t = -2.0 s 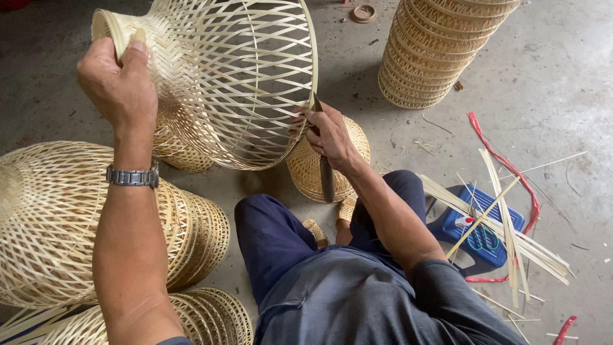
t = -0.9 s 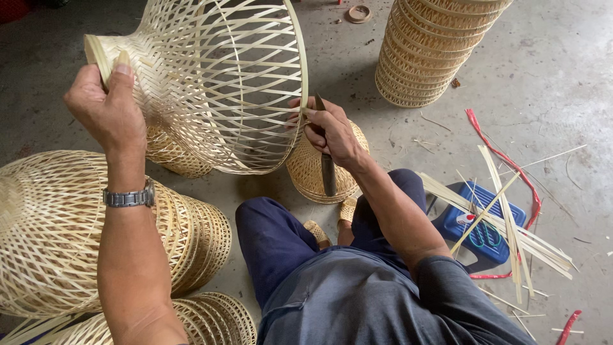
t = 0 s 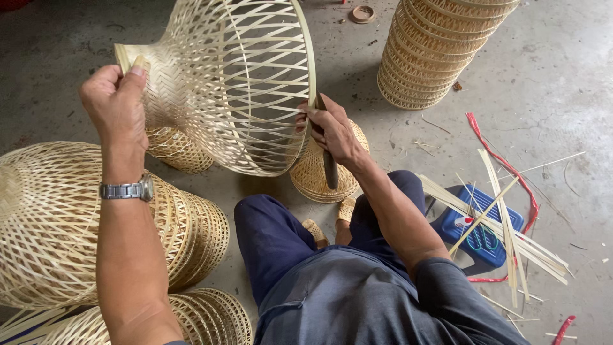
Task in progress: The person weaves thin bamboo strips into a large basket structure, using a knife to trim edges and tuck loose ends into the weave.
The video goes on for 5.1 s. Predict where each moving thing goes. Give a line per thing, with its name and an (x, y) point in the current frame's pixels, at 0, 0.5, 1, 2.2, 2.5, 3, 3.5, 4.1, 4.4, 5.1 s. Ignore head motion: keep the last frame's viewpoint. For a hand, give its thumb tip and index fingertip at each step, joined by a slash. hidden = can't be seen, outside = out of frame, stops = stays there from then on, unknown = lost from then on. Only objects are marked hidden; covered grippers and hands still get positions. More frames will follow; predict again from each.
pale woven bamboo basket: (228, 84) (224, 74) (220, 70) (222, 75) (225, 73) (222, 77) (221, 76) (227, 85) (224, 86) (239, 97)
dark knife: (326, 144) (334, 138) (333, 133) (334, 139) (333, 133) (333, 133) (332, 137) (340, 144) (339, 124) (329, 124)
left hand: (141, 65)/(144, 77) (135, 76)/(146, 87) (132, 75)/(144, 88) (145, 82)/(151, 82) (147, 82)/(149, 79) (146, 85)/(151, 84) (145, 87)/(149, 85) (153, 81)/(159, 83) (148, 81)/(152, 79) (165, 86)/(169, 87)
right hand: (311, 107)/(300, 111) (321, 99)/(307, 104) (323, 96)/(309, 105) (318, 97)/(304, 105) (320, 99)/(305, 102) (315, 97)/(303, 101) (315, 95)/(306, 108) (288, 85)/(317, 60) (313, 88)/(313, 75) (301, 103)/(303, 62)

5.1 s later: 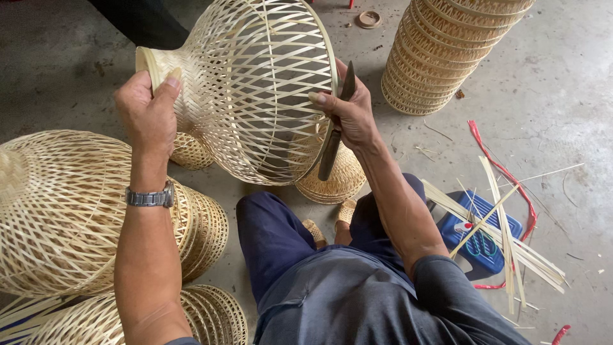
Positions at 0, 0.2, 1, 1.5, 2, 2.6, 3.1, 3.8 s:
pale woven bamboo basket: (249, 91) (251, 90) (222, 91) (219, 92) (223, 99) (237, 92) (238, 100) (259, 123)
dark knife: (337, 123) (338, 122) (336, 128) (325, 134) (336, 112) (354, 104) (348, 217) (339, 150)
left hand: (175, 77)/(179, 77) (177, 77)/(181, 77) (147, 86)/(152, 93) (141, 100)/(146, 106) (142, 105)/(149, 116) (161, 100)/(168, 104) (160, 119)/(166, 129) (194, 142)/(196, 134)
right hand: (311, 100)/(314, 59) (317, 93)/(328, 54) (326, 93)/(312, 90) (298, 111)/(296, 112) (308, 89)/(312, 101) (343, 62)/(338, 77) (348, 175)/(327, 185) (336, 127)/(323, 93)

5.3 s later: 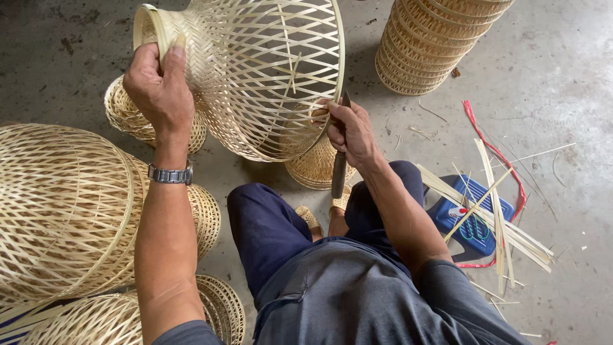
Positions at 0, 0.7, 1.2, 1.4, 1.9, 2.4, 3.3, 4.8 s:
pale woven bamboo basket: (251, 72) (248, 71) (244, 74) (245, 75) (236, 66) (234, 69) (238, 78) (239, 90)
left hand: (175, 43)/(179, 54) (168, 38)/(172, 45) (165, 41)/(169, 48) (169, 43)/(172, 52) (157, 51)/(164, 63) (160, 53)/(164, 64) (160, 64)/(165, 78) (172, 56)/(170, 80)
right hand: (335, 104)/(320, 107) (336, 109)/(317, 115) (332, 109)/(314, 112) (331, 112)/(313, 112) (335, 101)/(319, 111) (334, 105)/(314, 109) (332, 103)/(312, 110) (303, 124)/(304, 123)

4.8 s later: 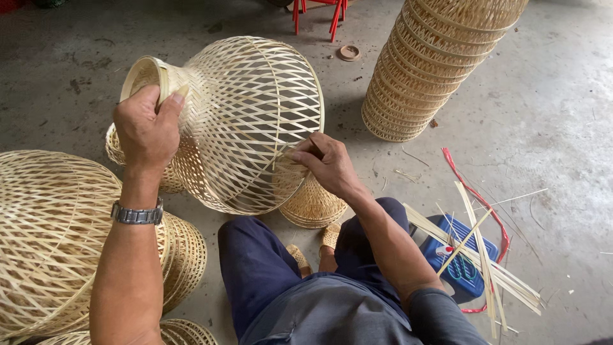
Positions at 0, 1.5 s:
pale woven bamboo basket: (238, 125) (245, 138)
left hand: (179, 93)/(175, 113) (187, 74)/(172, 91)
right hand: (295, 155)/(296, 155) (298, 178)/(300, 156)

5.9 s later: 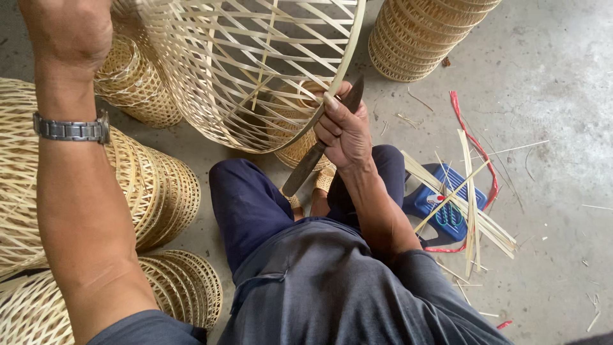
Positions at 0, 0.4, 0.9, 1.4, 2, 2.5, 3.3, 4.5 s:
pale woven bamboo basket: (239, 59) (235, 21) (235, 61) (241, 45) (238, 51) (242, 89) (228, 93) (231, 54)
dark knife: (324, 137) (324, 148) (313, 166) (313, 159) (324, 136) (327, 132) (319, 132) (319, 141)
left hand: outside/(98, 12) outside outside outside/(139, 7) outside (141, 51)/(130, 71) (190, 62)/(174, 79) outside/(130, 17)
right hand: (334, 100)/(334, 95) (323, 110)/(320, 98) (319, 132)/(318, 112) (321, 114)/(320, 106) (332, 102)/(330, 87) (326, 104)/(318, 95) (331, 106)/(311, 93) (327, 105)/(308, 95)

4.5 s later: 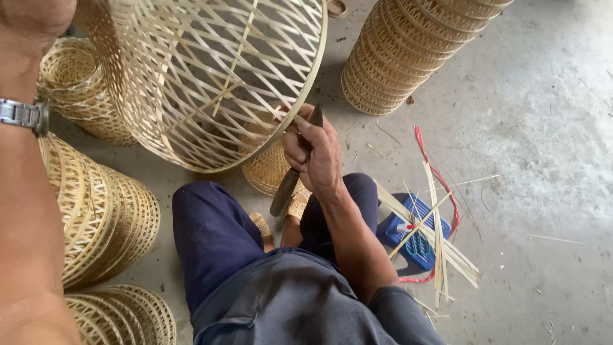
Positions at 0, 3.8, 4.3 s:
pale woven bamboo basket: (211, 72) (186, 113) hidden
dark knife: (299, 161) (263, 134) (310, 142)
right hand: (307, 127)/(289, 115) (239, 127)/(240, 106) (288, 105)/(299, 94)

